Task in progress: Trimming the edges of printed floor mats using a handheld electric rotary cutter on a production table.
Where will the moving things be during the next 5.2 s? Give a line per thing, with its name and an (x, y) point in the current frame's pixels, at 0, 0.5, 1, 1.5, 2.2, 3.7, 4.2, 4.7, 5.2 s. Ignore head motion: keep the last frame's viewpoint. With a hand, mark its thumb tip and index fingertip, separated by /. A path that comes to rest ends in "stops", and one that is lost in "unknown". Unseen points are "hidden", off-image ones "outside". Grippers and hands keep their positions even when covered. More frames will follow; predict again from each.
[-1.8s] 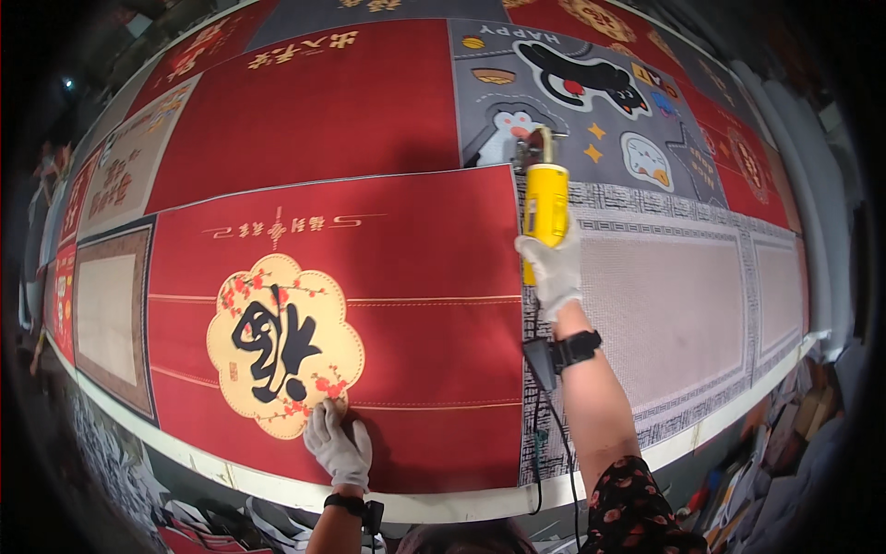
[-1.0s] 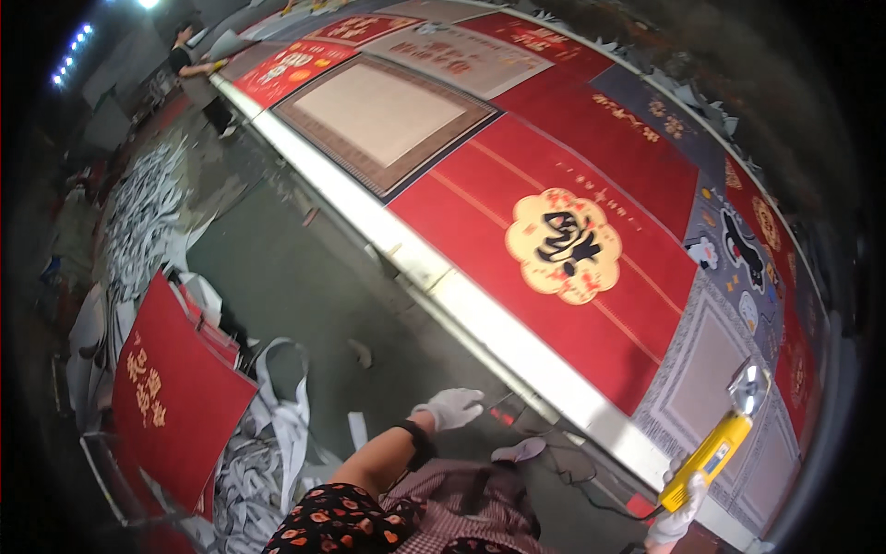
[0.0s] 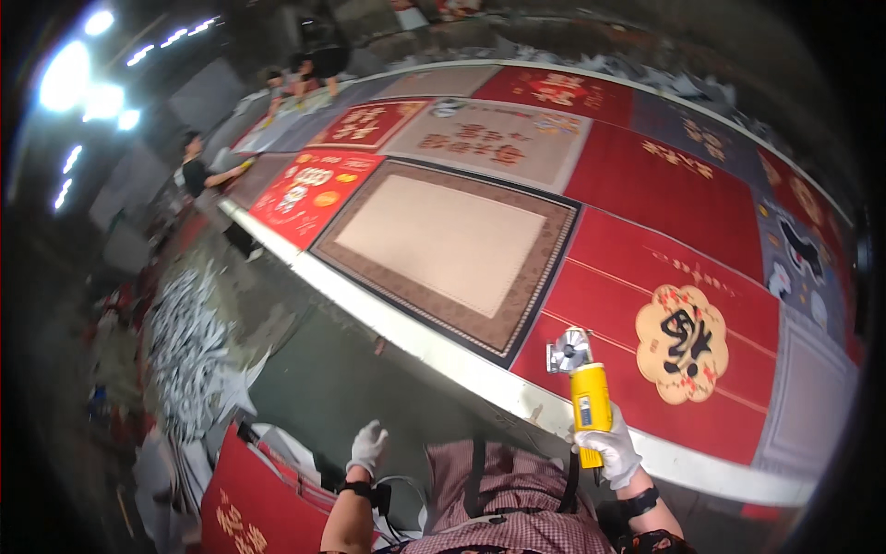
yellow electric rotary cutter: (588, 397) (532, 435) (505, 435) (506, 425) (532, 370) (585, 237) (597, 225) (588, 294) (537, 232)
left hand: (386, 432)/(381, 425) (456, 299)/(447, 279) (454, 292)/(444, 271) (454, 291)/(445, 270) (453, 293)/(444, 271) (442, 310)/(435, 285) (459, 308)/(447, 286) (419, 286)/(415, 280) (367, 267)/(376, 288)
right hand: (579, 438)/(590, 401) (498, 461)/(541, 446) (475, 454)/(518, 446) (476, 440)/(519, 436) (504, 389)/(546, 383) (566, 253)/(594, 248) (578, 240)/(601, 233) (564, 302)/(586, 291) (500, 234)/(541, 228)

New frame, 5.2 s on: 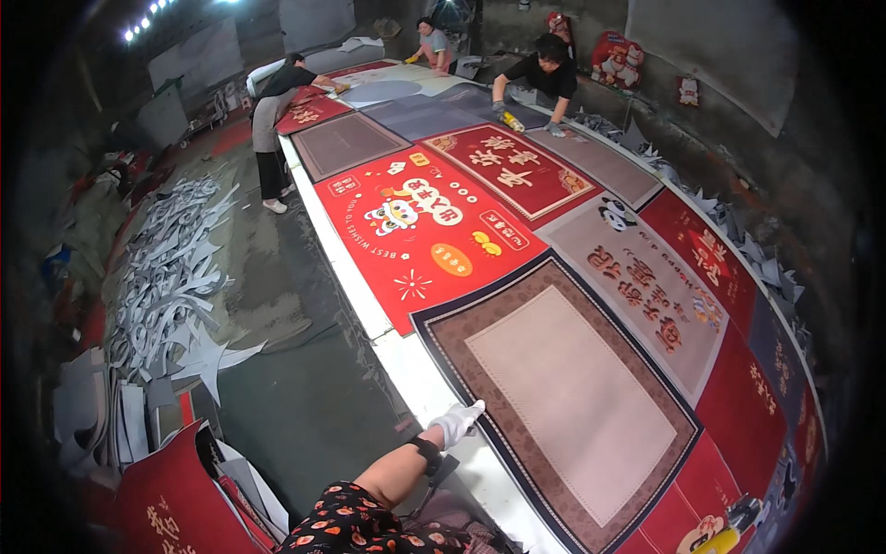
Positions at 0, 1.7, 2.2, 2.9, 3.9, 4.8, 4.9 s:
yellow electric rotary cutter: (723, 537) (692, 441) (686, 446) (692, 425) (711, 379) (721, 361) (711, 384)
taupe panda and cat mat: (644, 284) (632, 296) (640, 312) (643, 312) (639, 311) (638, 307) (629, 301)
left hand: (483, 401)/(476, 423) (610, 326)/(596, 329) (611, 319)/(597, 327) (614, 320)/(600, 331) (608, 323)/(596, 327) (613, 328)/(602, 332) (605, 334)/(593, 337)
right hand: (704, 530)/(716, 516) (682, 454)/(693, 449) (676, 455)/(687, 455) (682, 434)/(693, 434) (698, 387)/(709, 386) (712, 369)/(715, 366) (706, 392)/(705, 391)

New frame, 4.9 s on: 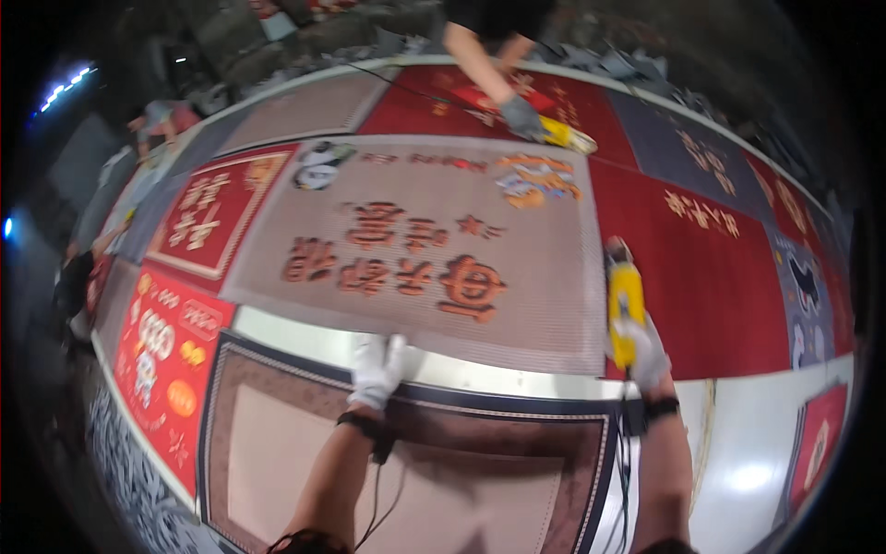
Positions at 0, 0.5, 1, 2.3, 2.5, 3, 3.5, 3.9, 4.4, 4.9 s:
yellow electric rotary cutter: (624, 301) outside outside outside hidden hidden hidden hidden hidden hidden
beige mat with brown border: (401, 471) (401, 471) (349, 497) (343, 522) outside outside (436, 549) (427, 548) hidden hidden
taupe panda and cat mat: (422, 249) (423, 224) stops
left hand: (397, 339)/(390, 347) (376, 517)/(368, 492) (317, 545)/(320, 536) (310, 538)/(325, 530) (291, 550)/outside outside outside/(423, 545) outside outside outside
right hand: (621, 323)/(621, 313) outside outside unknown

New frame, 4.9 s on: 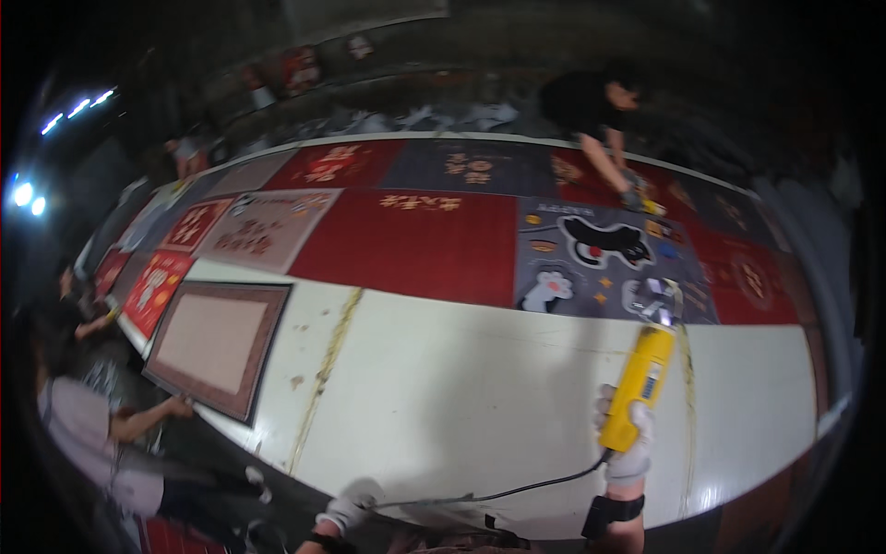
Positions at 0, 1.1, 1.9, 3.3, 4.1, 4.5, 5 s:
yellow electric rotary cutter: (641, 374) (534, 356) (532, 339) (530, 267) (532, 232) (531, 223) (533, 207)
left hand: (363, 509)/(367, 504) (423, 341)/(409, 333) (422, 341)/(408, 331) (420, 345)/(406, 333) (418, 354)/(404, 335) stops
right hand: (631, 405)/(613, 381) (525, 376)/(547, 359) (521, 358)/(541, 343) (520, 283)/(533, 271) (521, 246)/(535, 237) (521, 235)/(532, 227) (522, 218)/(533, 211)

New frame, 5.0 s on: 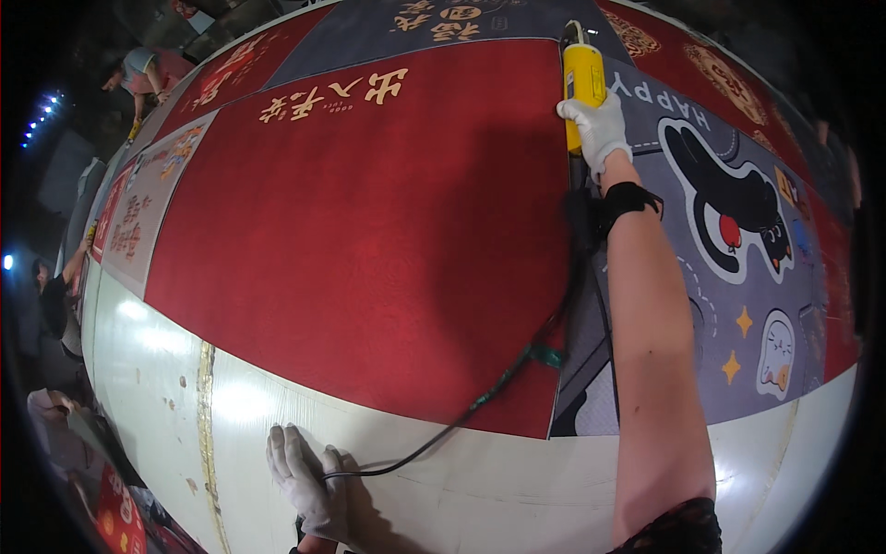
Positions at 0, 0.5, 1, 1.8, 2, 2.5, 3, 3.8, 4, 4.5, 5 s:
yellow electric rotary cutter: (581, 80) (637, 174) (707, 457) (788, 489) hidden hidden hidden hidden hidden hidden outside
plain red mat with gold lettering: (371, 229) (371, 229) (337, 201) (319, 277) (313, 279) (261, 379) (362, 519) outside outside outside outside
taupe panda and cat mat: (150, 201) (150, 201) (150, 201) (150, 201) (150, 201) (50, 318) hidden hidden hidden (265, 408) (260, 416)
red mat with ornate gold border: (108, 215) (108, 215) (108, 215) (108, 215) (108, 215) (108, 215) hidden hidden hidden (112, 294) (112, 294)
left hand: (319, 458)/(284, 431) (336, 457)/(304, 419) (273, 317)/(305, 306) (315, 435)/(338, 424) (337, 432)/(367, 423) (269, 532)/(291, 519) outside unknown
right hand: (558, 105)/(580, 89) (629, 198)/(632, 179) (684, 498)/(675, 473) (722, 551)/(720, 517) outside/(720, 536) unknown

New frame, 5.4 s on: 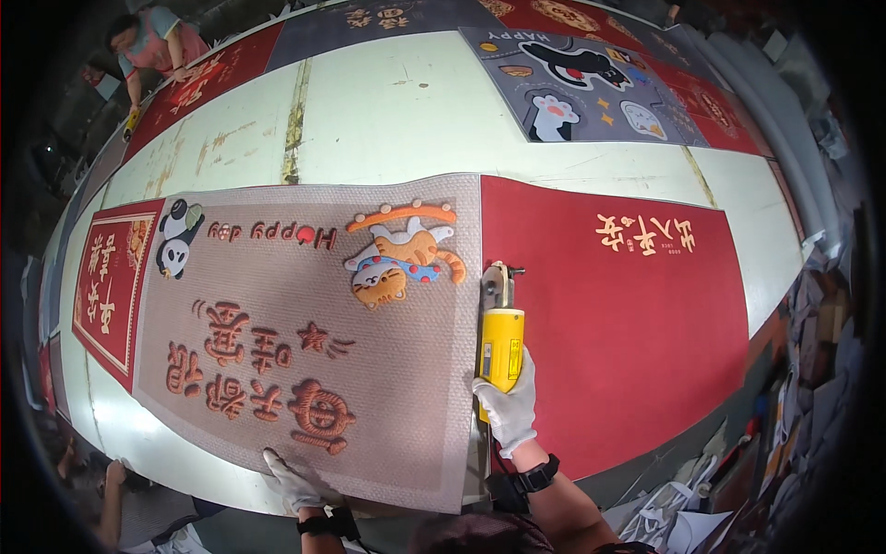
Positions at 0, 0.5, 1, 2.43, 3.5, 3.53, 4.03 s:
yellow electric rotary cutter: (501, 342) (504, 311) (505, 264) hidden (421, 547) (404, 546) outside
taupe panda and cat mat: (312, 332) (311, 337) (310, 336) (415, 298) (457, 346) stops
red mat with ornate gold border: (115, 284) (115, 284) (115, 284) (123, 386) (176, 361) (178, 365) (186, 375)
left hand: (263, 453)/(266, 448) (261, 456)/(267, 451) (261, 459)/(262, 453) (569, 458)/(573, 429) (154, 457)/(163, 458) (156, 460)/(165, 463) (170, 461)/(143, 453)
right hand: (476, 382)/(513, 343) (481, 351)/(519, 312) (485, 303)/(519, 266) unknown

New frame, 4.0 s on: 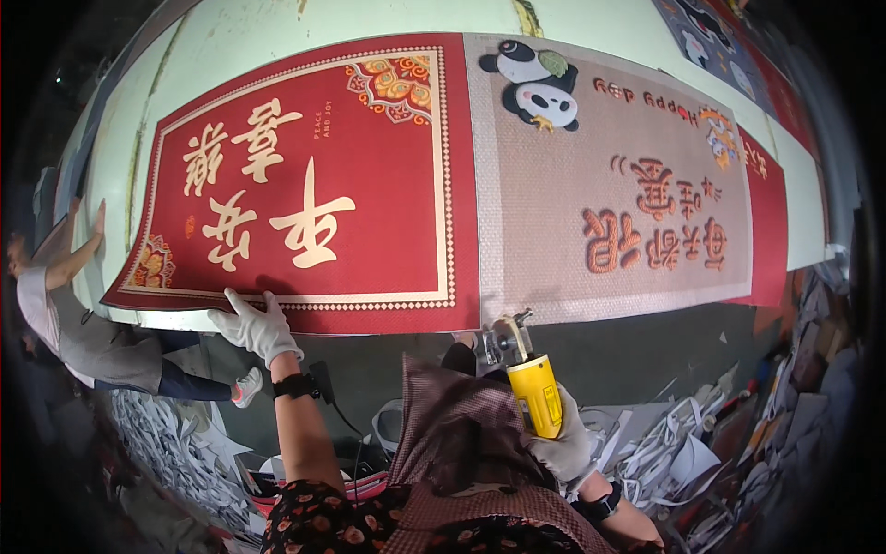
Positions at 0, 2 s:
yellow electric rotary cutter: (533, 388) (501, 293)
red mat with ornate gold border: (298, 187) (317, 190)
left hand: (263, 294)/(223, 288) (310, 260)/(284, 235)
right hand: (523, 437)/(551, 383) (483, 334)/(530, 298)

